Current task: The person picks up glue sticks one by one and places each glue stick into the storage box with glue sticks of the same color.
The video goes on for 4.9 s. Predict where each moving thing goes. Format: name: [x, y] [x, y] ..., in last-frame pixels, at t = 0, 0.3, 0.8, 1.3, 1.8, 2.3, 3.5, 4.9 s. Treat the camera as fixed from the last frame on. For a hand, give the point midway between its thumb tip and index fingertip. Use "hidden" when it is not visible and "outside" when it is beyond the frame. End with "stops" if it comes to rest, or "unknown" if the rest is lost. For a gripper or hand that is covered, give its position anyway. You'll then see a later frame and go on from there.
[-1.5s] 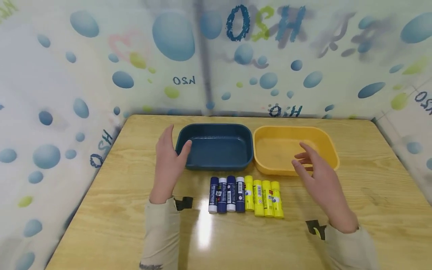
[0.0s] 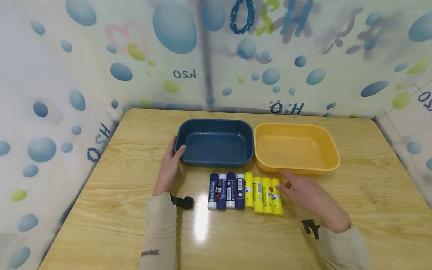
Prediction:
yellow glue stick: [277, 197] [277, 197] [277, 197] [280, 197] [282, 198] [283, 199] [286, 200] [288, 156]
right hand: [273, 180] [271, 184] [271, 186] [273, 186] [273, 186] [273, 188] [276, 190] [280, 148]

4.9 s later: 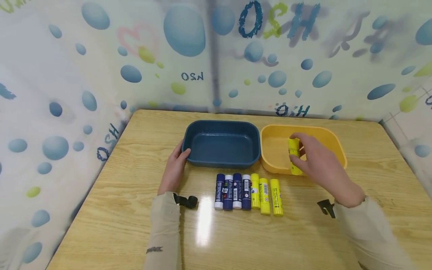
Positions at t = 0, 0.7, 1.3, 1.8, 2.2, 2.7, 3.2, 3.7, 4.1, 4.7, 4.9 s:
yellow glue stick: [295, 157] [286, 140] [280, 144] [277, 150] [274, 152] [273, 154] stops
right hand: [287, 149] [280, 131] [273, 135] [269, 142] [266, 145] [266, 146] [265, 148] [271, 145] [273, 147] [272, 158] [271, 164]

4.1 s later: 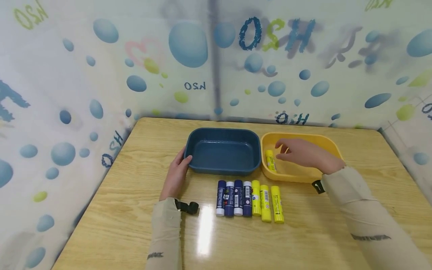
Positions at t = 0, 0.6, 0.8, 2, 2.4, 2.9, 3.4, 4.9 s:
yellow glue stick: [277, 204] [277, 204] [277, 204] [277, 204] [277, 204] [277, 204] [280, 204] [284, 197]
right hand: [273, 154] [272, 165] [271, 170] [270, 188] [271, 192] [269, 194] [272, 194] [275, 186]

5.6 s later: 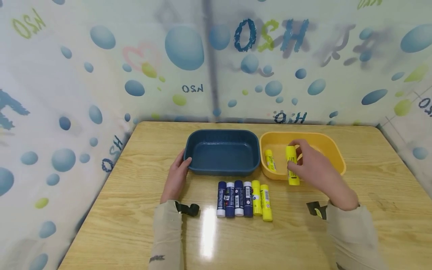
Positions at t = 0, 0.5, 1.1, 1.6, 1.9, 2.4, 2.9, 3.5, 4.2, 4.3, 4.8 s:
yellow glue stick: [292, 166] [288, 150] [283, 144] [280, 150] [278, 154] [277, 159] [277, 162] [289, 159] stops
right hand: [287, 155] [283, 140] [278, 136] [273, 142] [272, 145] [270, 150] [272, 152] [274, 152] [267, 162] [266, 165] [261, 175]

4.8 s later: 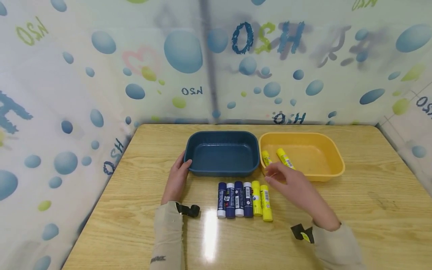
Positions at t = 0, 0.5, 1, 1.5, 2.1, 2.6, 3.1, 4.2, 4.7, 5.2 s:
yellow glue stick: [266, 202] [266, 202] [266, 202] [267, 203] [274, 204] [275, 200] [274, 192] [289, 148] [281, 147] [275, 156]
right hand: [261, 176] [259, 185] [261, 190] [262, 193] [264, 193] [265, 191] [265, 182] [282, 141] [272, 142] [265, 150]

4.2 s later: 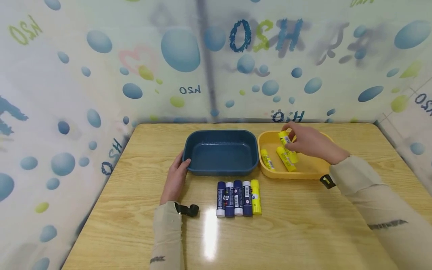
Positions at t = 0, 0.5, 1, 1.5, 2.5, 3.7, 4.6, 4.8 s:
yellow glue stick: [288, 147] [279, 146] [274, 154] [273, 158] stops
right hand: [281, 140] [271, 141] [264, 149] [265, 150] [267, 148] [275, 152] [262, 169] [259, 174]

